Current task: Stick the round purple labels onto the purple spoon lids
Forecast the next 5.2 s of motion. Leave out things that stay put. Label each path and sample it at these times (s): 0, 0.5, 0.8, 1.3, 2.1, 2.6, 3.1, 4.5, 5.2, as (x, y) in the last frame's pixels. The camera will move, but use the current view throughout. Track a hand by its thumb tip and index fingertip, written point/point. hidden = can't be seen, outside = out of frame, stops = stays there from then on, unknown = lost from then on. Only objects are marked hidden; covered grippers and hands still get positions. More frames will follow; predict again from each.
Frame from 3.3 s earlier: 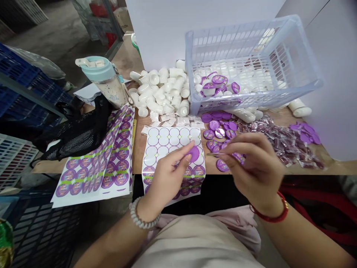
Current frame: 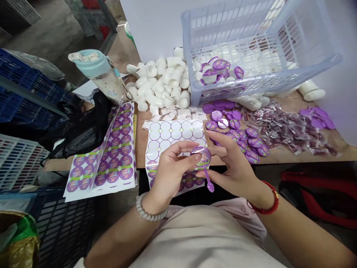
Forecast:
purple spoon lid: (201, 157) (202, 159) (199, 161) (195, 155) (203, 150) (228, 154) stops
purple spoon lid: hidden hidden hidden hidden hidden hidden hidden (200, 146) (170, 141)
purple spoon lid: hidden hidden hidden hidden hidden hidden hidden (188, 155) (157, 143)
round purple label: (201, 157) (202, 159) (199, 161) (195, 155) (203, 150) (228, 153) (228, 153) hidden hidden
left hand: (205, 154)/(197, 145) (205, 157)/(192, 155) (202, 151)/(199, 149) (204, 154)/(198, 148) (192, 145)/(197, 139) (196, 166)/(194, 144) (193, 163)/(193, 144) (194, 146)/(193, 136) (169, 142)/(162, 136)
right hand: (200, 173)/(206, 135) (204, 174)/(207, 160) (204, 169)/(209, 174) (200, 166)/(214, 143) (208, 149)/(209, 145) (237, 131)/(234, 124) (229, 137)/(238, 120) (205, 169)/(197, 172) (199, 160)/(196, 147)

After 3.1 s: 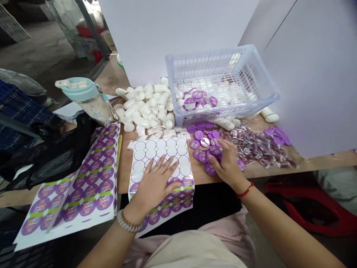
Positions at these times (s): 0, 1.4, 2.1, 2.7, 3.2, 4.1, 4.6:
purple spoon lid: hidden (181, 169) (154, 164) (136, 173) (130, 179) (141, 175) (141, 175)
purple spoon lid: hidden (171, 178) (141, 167) (125, 178) (116, 179) (130, 172) (129, 172)
partly used label sheet: (162, 177) (162, 177) (160, 179) (170, 171) (163, 172) stops
left hand: (179, 183)/(178, 163) (176, 170)/(176, 158) (153, 166)/(146, 159) (133, 174)/(133, 174) (126, 181)/(132, 174) (143, 184)/(143, 170) (142, 182)/(143, 171)
right hand: (210, 156)/(216, 141) (187, 191)/(179, 195) (183, 182)/(179, 169) (189, 175)/(180, 164) (143, 186)/(140, 175) (150, 181)/(148, 176) (149, 178)/(146, 179)

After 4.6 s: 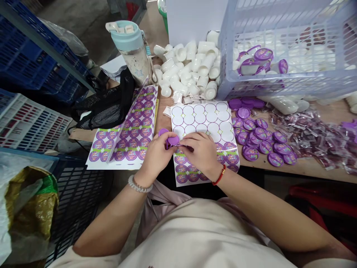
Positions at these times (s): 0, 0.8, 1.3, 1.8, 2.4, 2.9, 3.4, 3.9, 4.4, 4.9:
purple spoon lid: (173, 140) (174, 139) (203, 142) (206, 144) (207, 145) (208, 147) (211, 149) (214, 154) (213, 152) (212, 159)
purple spoon lid: (163, 134) (164, 134) (192, 143) (194, 145) (194, 146) (194, 145) (195, 147) (196, 147) (192, 143) (195, 151)
round purple label: (180, 149) (189, 166) (207, 146) (209, 150) (209, 151) (209, 152) (211, 152) (214, 154) (212, 152) (211, 159)
left hand: (174, 147)/(177, 136) (173, 140)/(178, 136) (211, 153)/(204, 134) (214, 160)/(209, 134) (214, 159)/(211, 135) (212, 153)/(209, 137) (214, 156)/(212, 139) (212, 151)/(209, 148) (210, 148)/(203, 133) (217, 154)/(212, 148)
right hand: (181, 144)/(178, 144) (186, 163)/(186, 169) (211, 142)/(215, 142) (212, 147)/(217, 147) (210, 147)/(217, 149) (215, 150)/(214, 152) (217, 151)/(217, 153) (216, 147)/(226, 123) (205, 172)/(219, 133) (203, 172)/(203, 142)

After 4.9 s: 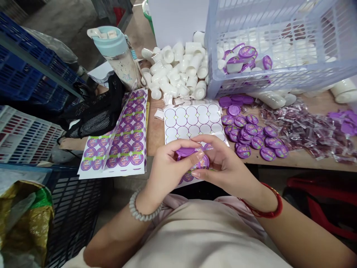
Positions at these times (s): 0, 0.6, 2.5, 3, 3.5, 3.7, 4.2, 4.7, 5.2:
purple spoon lid: (201, 160) (204, 153) hidden hidden hidden hidden hidden hidden hidden
purple spoon lid: (185, 153) (188, 143) (173, 142) (171, 142) (164, 139) (167, 143) stops
round purple label: (201, 160) (204, 153) hidden hidden hidden hidden hidden hidden hidden
left hand: (206, 155)/(201, 149) (203, 149)/(205, 144) (181, 149)/(190, 146) (181, 149)/(189, 147) (179, 153)/(179, 139) (178, 154)/(179, 142) (178, 150)/(181, 143) (180, 152)/(182, 145) (179, 152)/(182, 148)
right hand: (192, 174)/(192, 143) (205, 154)/(204, 147) unknown

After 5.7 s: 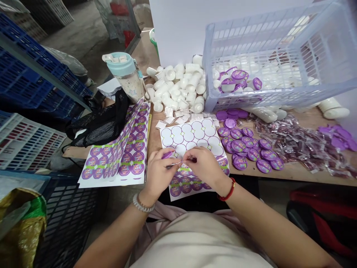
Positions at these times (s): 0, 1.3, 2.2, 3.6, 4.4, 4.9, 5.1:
purple spoon lid: (168, 155) (171, 159) (170, 159) (182, 149) (204, 164) stops
round purple label: (184, 161) (184, 162) (182, 167) (202, 156) (207, 169) (206, 171) (203, 164)
left hand: (177, 161)/(182, 160) (178, 165)/(183, 162) (177, 166)/(182, 166) (193, 155)/(185, 134) (217, 179)/(213, 152) (218, 181)/(214, 153) (213, 172)/(212, 154)
right hand: (187, 161)/(184, 163) (187, 163)/(183, 162) (186, 166)/(182, 169) (205, 155)/(209, 154) (209, 164)/(212, 169) (212, 167)/(213, 174) (213, 169)/(208, 169)

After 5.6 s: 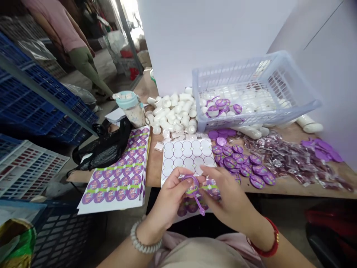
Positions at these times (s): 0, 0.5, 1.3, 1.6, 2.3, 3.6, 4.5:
purple spoon lid: (190, 185) (201, 187) (203, 181) (211, 180) (235, 162) hidden hidden
round purple label: (190, 185) (201, 187) (203, 181) (211, 180) (235, 162) hidden hidden
left hand: (198, 176)/(193, 176) (206, 183)/(206, 184) (202, 180)/(203, 179) (196, 175)/(196, 165) (188, 184)/(188, 165) (187, 181)/(191, 176) (182, 178)/(186, 169)
right hand: (205, 189)/(199, 169) (195, 198)/(190, 163) (196, 189)/(195, 176) (215, 177)/(214, 177) (228, 161)/(224, 157) (192, 177)/(191, 181) (235, 158)/(245, 146)

